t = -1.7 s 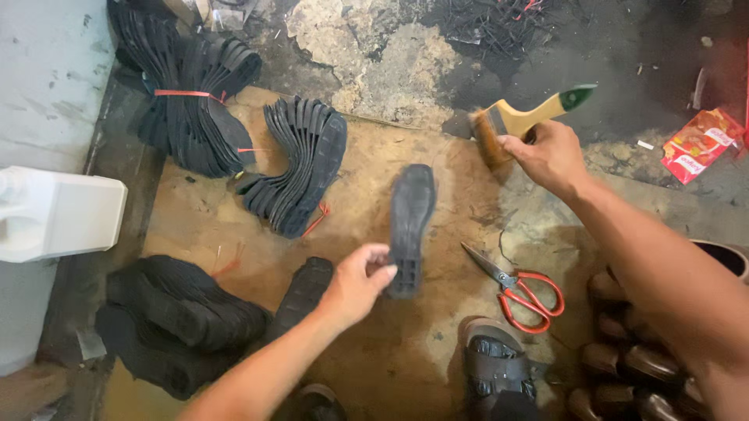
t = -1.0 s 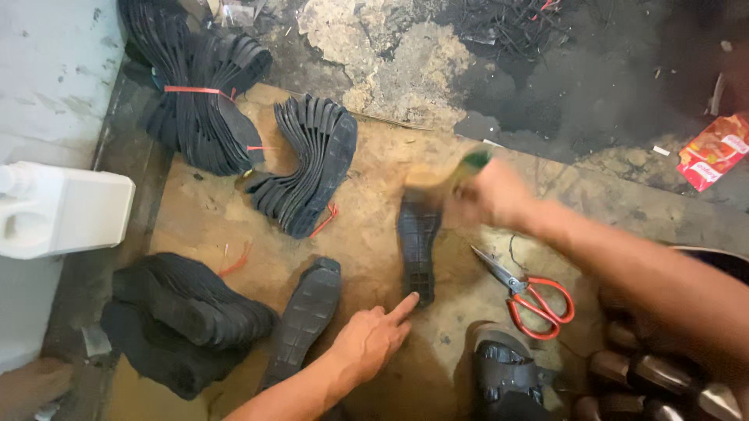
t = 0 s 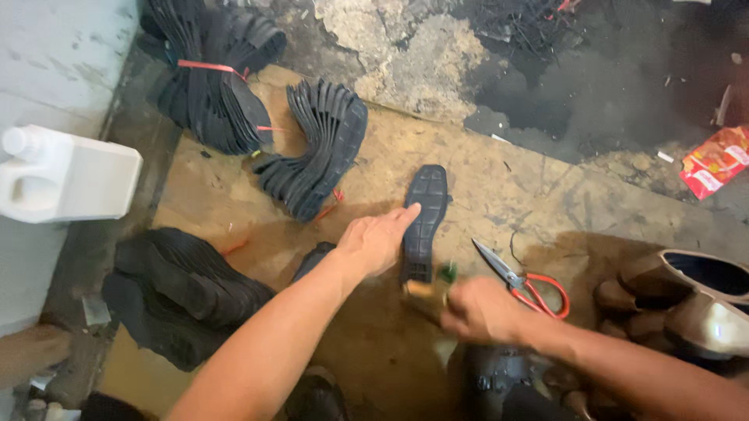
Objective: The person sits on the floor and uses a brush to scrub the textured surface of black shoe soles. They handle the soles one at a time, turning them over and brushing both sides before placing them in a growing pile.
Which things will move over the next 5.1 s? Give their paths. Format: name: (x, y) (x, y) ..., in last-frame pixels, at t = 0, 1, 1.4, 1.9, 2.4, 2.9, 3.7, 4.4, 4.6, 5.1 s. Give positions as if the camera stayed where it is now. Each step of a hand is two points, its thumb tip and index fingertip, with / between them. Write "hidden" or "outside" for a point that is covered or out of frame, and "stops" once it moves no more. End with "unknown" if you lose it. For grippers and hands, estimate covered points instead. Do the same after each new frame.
wooden brush with green-tipped handle: (431, 291) (430, 303) (442, 291) (434, 287) (478, 170) (519, 170) (518, 142) (426, 339) (420, 366) (517, 205)
black shoe sole: (424, 225) (424, 228) (425, 221) (425, 222) (417, 221) (430, 192) (422, 242) (431, 240) (433, 234) (411, 225)
left hand: (387, 239)/(414, 206) (392, 240)/(412, 212) (388, 245)/(411, 214) (394, 319)/(404, 309) (410, 301)/(416, 273) (380, 285)/(383, 248) (398, 336)/(400, 313) (401, 286)/(392, 266) (410, 313)/(417, 268) (377, 269)/(386, 253)
right hand: (444, 317)/(461, 312) (447, 322)/(453, 309) (455, 314)/(444, 315) (456, 302)/(451, 289) (470, 188)/(475, 174) (497, 186)/(503, 180) (507, 163)/(513, 161) (436, 361)/(446, 347) (441, 388)/(446, 372) (492, 224)/(495, 220)

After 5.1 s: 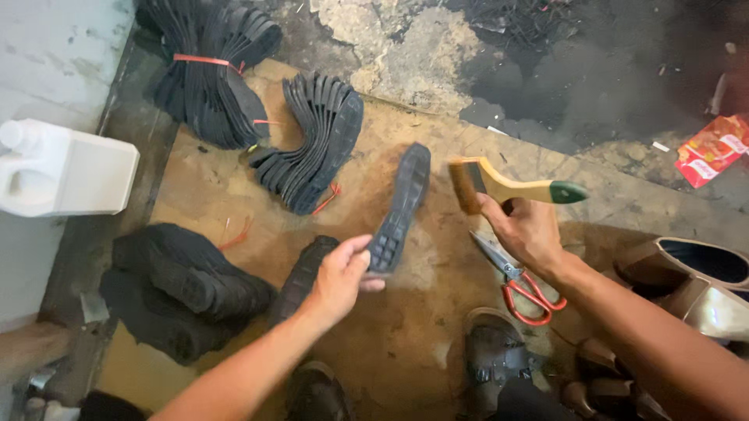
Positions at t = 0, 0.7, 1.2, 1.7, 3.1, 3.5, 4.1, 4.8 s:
wooden brush with green-tipped handle: (503, 188) (472, 145) (423, 254) (480, 158) (413, 356) (420, 418) (432, 319) (549, 137)
black shoe sole: (399, 210) (407, 228) (418, 225) (418, 228) (306, 316) stops
left hand: (365, 253)/(375, 238) (373, 273)/(381, 263) (379, 274)/(385, 264) (378, 270)/(384, 258) (287, 400)/(274, 356) (307, 414)/(286, 368) (321, 248)/(310, 215) (360, 214)/(356, 201)
right hand: (478, 207)/(482, 204) (462, 166)/(468, 167) (426, 281)/(423, 269) (469, 184)/(472, 173) (422, 376)/(433, 359) outside/(435, 418) (444, 337)/(442, 322) (532, 147)/(536, 140)

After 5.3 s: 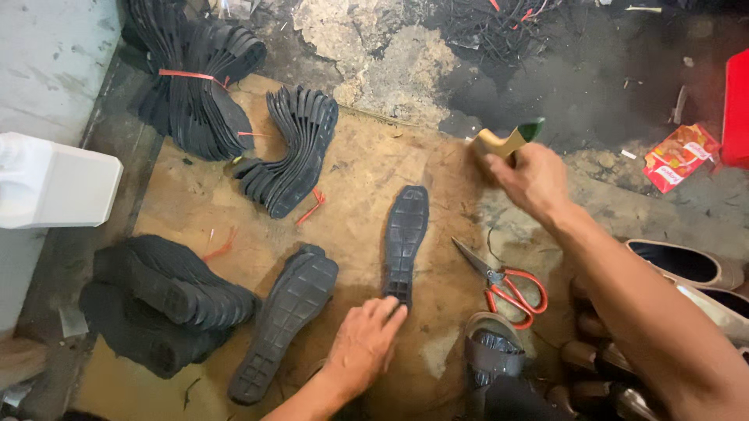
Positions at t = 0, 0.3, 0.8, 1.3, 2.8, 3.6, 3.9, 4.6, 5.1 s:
wooden brush with green-tipped handle: (501, 143) (400, 269) (451, 155) (412, 309) (408, 344) (416, 383) (416, 377) (427, 288) (423, 237)
black shoe sole: (404, 243) (405, 238) (403, 247) (404, 243) (407, 277) (407, 274) (424, 226) (401, 251) (398, 247)
left hand: (389, 336)/(399, 307) (386, 355)/(389, 337) (382, 359)/(384, 343) (359, 302)/(366, 290) (377, 300)/(396, 272) (396, 347)/(407, 307) (364, 276)/(358, 226) (375, 349)/(374, 312) (356, 307)/(353, 284)
right hand: (490, 164)/(494, 150) (422, 270)/(425, 260) (445, 178)/(465, 189) (415, 320)/(415, 309) (411, 370)/(431, 372) (423, 406)/(442, 397) (424, 402)/(457, 394) (422, 307)/(424, 300) (412, 254)/(439, 267)

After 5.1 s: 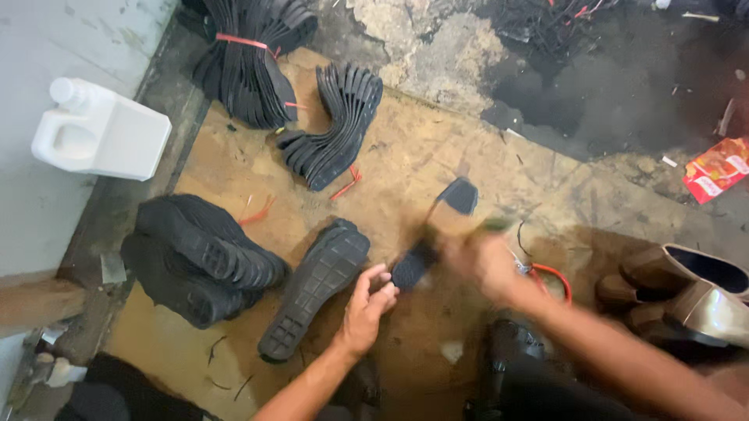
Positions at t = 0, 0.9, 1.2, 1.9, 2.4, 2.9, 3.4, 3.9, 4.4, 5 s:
wooden brush with green-tipped handle: (459, 227) (535, 200) (440, 236) (448, 244) (421, 273) (420, 316) (428, 292) (420, 297) (434, 303) (481, 199)
black shoe sole: (433, 234) (420, 237) (424, 258) (415, 210) (424, 235) (423, 238) (429, 239) (434, 240) (432, 239) (424, 248)
left hand: (388, 288)/(384, 266) (392, 286)/(397, 267) (389, 304)/(393, 287) (379, 253)/(386, 236) (389, 297)/(394, 281) (390, 297)/(391, 280) (390, 295)/(392, 280) stops
right hand: (447, 242)/(472, 258) (504, 211)/(504, 199) (443, 266)/(438, 252) (438, 265)/(442, 255) (423, 276)/(416, 259) (435, 311)/(435, 303) (435, 307)/(450, 303) (442, 303)/(446, 294) (460, 304)/(457, 296) (462, 213)/(470, 214)

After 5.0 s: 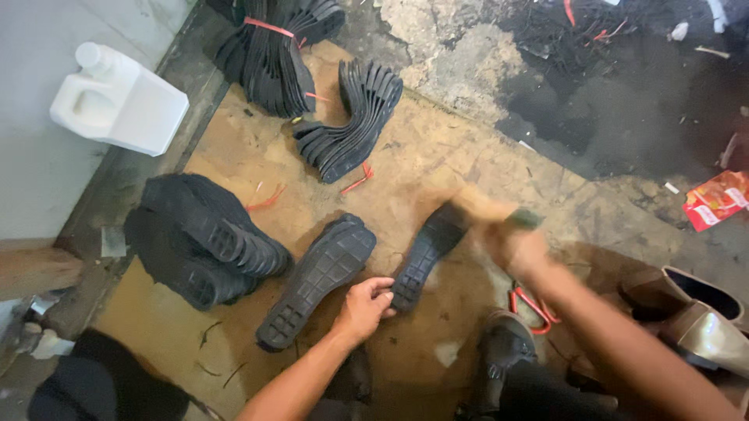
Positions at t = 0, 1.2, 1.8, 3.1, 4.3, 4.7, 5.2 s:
wooden brush with green-tipped handle: (489, 210) (513, 173) (543, 216) (496, 222) (517, 221) (498, 215) (465, 219)
black shoe sole: (426, 255) (434, 244) (394, 253) (327, 273) hidden hidden hidden
small stack of black soles: (312, 281) (312, 281) (312, 281) (312, 281) (373, 267) (380, 251) (375, 246)
left hand: (390, 294)/(393, 281) (406, 332)/(412, 318) (342, 294)/(346, 268) (350, 235)/(312, 223) (371, 298)/(359, 271) (377, 289)/(367, 235) (375, 276)/(364, 247)
right hand: (470, 222)/(476, 224) (496, 197)/(499, 190) (521, 221)/(518, 230) (491, 242)/(492, 224) (503, 234)/(502, 230) (473, 229)/(476, 215) (463, 241)/(462, 215)

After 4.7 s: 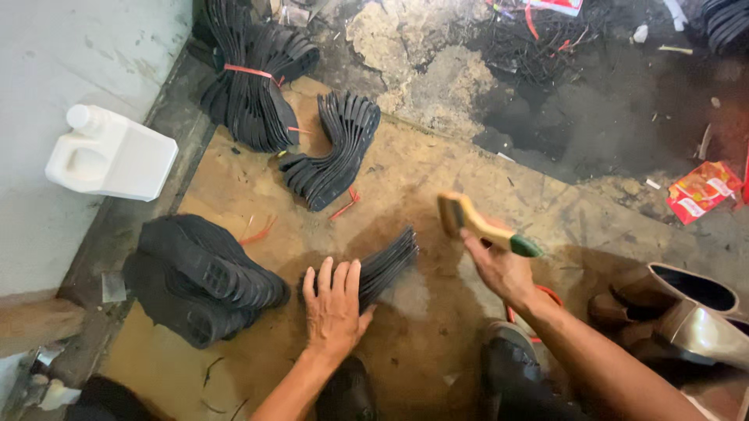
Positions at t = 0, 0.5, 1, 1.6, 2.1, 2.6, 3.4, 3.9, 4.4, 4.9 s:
wooden brush with green-tipped handle: (482, 227) (450, 235) (449, 242) (456, 236) (467, 235) (464, 244) (481, 338) (348, 296) (417, 90) (420, 21)
small stack of black soles: (367, 275) (359, 269) (312, 283) (134, 412) (121, 393) (121, 393) hidden hidden hidden hidden
curved stack of black soles: (334, 150) (334, 150) (334, 150) (334, 150) (334, 150) (334, 150) (334, 150) (340, 127) (248, 27) (200, 46)
left hand: (372, 311)/(356, 259) (368, 298)/(355, 270) (345, 303)/(321, 284) (150, 367)/(176, 364) (137, 377)/(109, 381) (215, 393)/(210, 366) (251, 285)/(241, 255) (347, 183)/(323, 133) (275, 58)/(265, 54) (230, 78)/(221, 66)
right hand: (459, 243)/(461, 229) (450, 257)/(447, 230) (452, 265)/(452, 240) (460, 258)/(457, 235) (462, 252)/(461, 233) (463, 263)/(462, 243) (485, 349)/(479, 340) (371, 308)/(360, 294) (414, 113)/(410, 116) (413, 39)/(413, 54)

